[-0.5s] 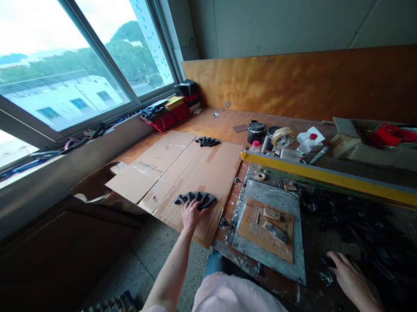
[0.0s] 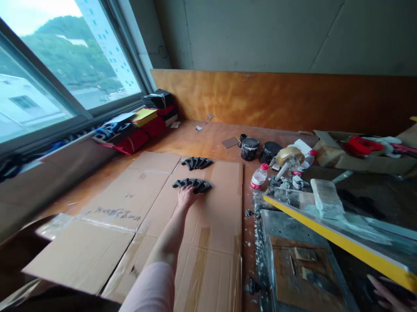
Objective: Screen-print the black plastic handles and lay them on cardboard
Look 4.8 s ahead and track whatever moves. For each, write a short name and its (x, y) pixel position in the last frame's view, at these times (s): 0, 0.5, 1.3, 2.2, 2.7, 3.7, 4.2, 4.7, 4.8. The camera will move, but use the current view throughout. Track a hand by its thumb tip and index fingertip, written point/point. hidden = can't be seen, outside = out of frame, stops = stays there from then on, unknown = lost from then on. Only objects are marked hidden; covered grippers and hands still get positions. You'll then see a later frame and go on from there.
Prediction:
screen printing frame with green mesh: (345, 227) (345, 227) (362, 215) (314, 271) (326, 281) outside stops
small wooden squeegee: (326, 198) (326, 198) (326, 198) (342, 297) outside hidden hidden hidden hidden
black plastic handle: (205, 186) (203, 176) (209, 182) stops
black plastic handle: (199, 185) (198, 175) (204, 181) stops
black plastic handle: (193, 183) (193, 174) (198, 180) stops
black plastic handle: (186, 183) (188, 174) (192, 180) stops
black plastic handle: (179, 184) (181, 175) (185, 180) stops
black plastic handle: (365, 290) (336, 272) hidden hidden hidden outside (296, 304) (249, 278) (243, 275)
left hand: (201, 194)/(196, 188) (202, 189)/(195, 182) (283, 214)/(282, 213) (276, 268)/(263, 249) (283, 271)/(266, 252) (311, 293)/(311, 299) unknown

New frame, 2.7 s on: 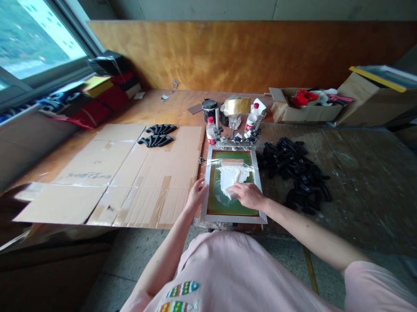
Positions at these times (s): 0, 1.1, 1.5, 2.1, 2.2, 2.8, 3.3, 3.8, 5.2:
screen printing frame with green mesh: (233, 184) (246, 130) (246, 130) (246, 130) (246, 130) (246, 130) (241, 169) (233, 183) (244, 130)
small wooden squeegee: (234, 192) hidden hidden hidden hidden hidden (235, 145) (229, 167) hidden
black plastic handle: hidden (215, 188) (196, 189) (181, 189) (179, 189) (182, 191) stops
black plastic handle: hidden hidden hidden (296, 184) (296, 182) (234, 185) hidden hidden (233, 182)
left hand: (209, 184)/(206, 179) (220, 189)/(224, 195) unknown
right hand: (234, 191)/(230, 190) (223, 195)/(224, 194) (325, 192)/(326, 194) (289, 184)/(295, 183) (291, 183)/(295, 182) (238, 186)/(231, 183) (241, 191)/(238, 189) (231, 173)/(231, 168) (238, 182)/(241, 184)

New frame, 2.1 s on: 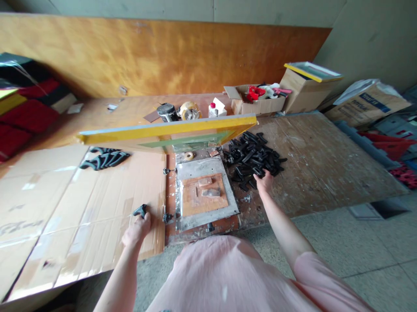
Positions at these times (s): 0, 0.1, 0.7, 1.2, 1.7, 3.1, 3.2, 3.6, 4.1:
screen printing frame with green mesh: (179, 135) (179, 135) (179, 135) (188, 178) (198, 190) (186, 135) stops
small wooden squeegee: hidden hidden hidden (187, 150) (188, 175) hidden hidden hidden hidden
black plastic handle: (143, 211) (141, 212) (133, 218) stops
black plastic handle: (259, 173) (258, 171) (193, 193) hidden hidden (194, 190) (190, 188) (126, 213) (119, 222)
black plastic handle: hidden hidden hidden hidden hidden hidden hidden (238, 170) (202, 188)
right hand: (256, 174)/(261, 172) (257, 173)/(260, 171) (208, 189)/(200, 188) (210, 194)/(208, 192) (197, 179)/(196, 173) (207, 186)/(211, 187) (203, 188)/(206, 189) (240, 171)/(233, 169) (208, 189)/(200, 187)

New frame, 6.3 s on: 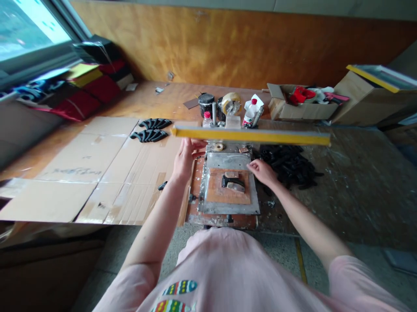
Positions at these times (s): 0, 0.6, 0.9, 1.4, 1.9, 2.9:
screen printing frame with green mesh: (244, 136) (246, 125) (246, 125) (246, 125) (246, 125) (230, 180)
small wooden squeegee: (233, 123) hidden hidden hidden hidden (227, 165)
black plastic handle: (231, 182) (186, 184) (178, 186) (164, 189) (161, 195) (161, 195)
black plastic handle: hidden hidden (268, 177) (268, 178) (228, 182) hidden
left hand: (185, 136)/(199, 137) (192, 187)/(195, 192) unknown
right hand: (248, 165)/(252, 165) (245, 183)/(240, 182) (275, 179)/(270, 176) (274, 178)/(267, 173) (229, 184)/(223, 182) (231, 172)/(229, 170)

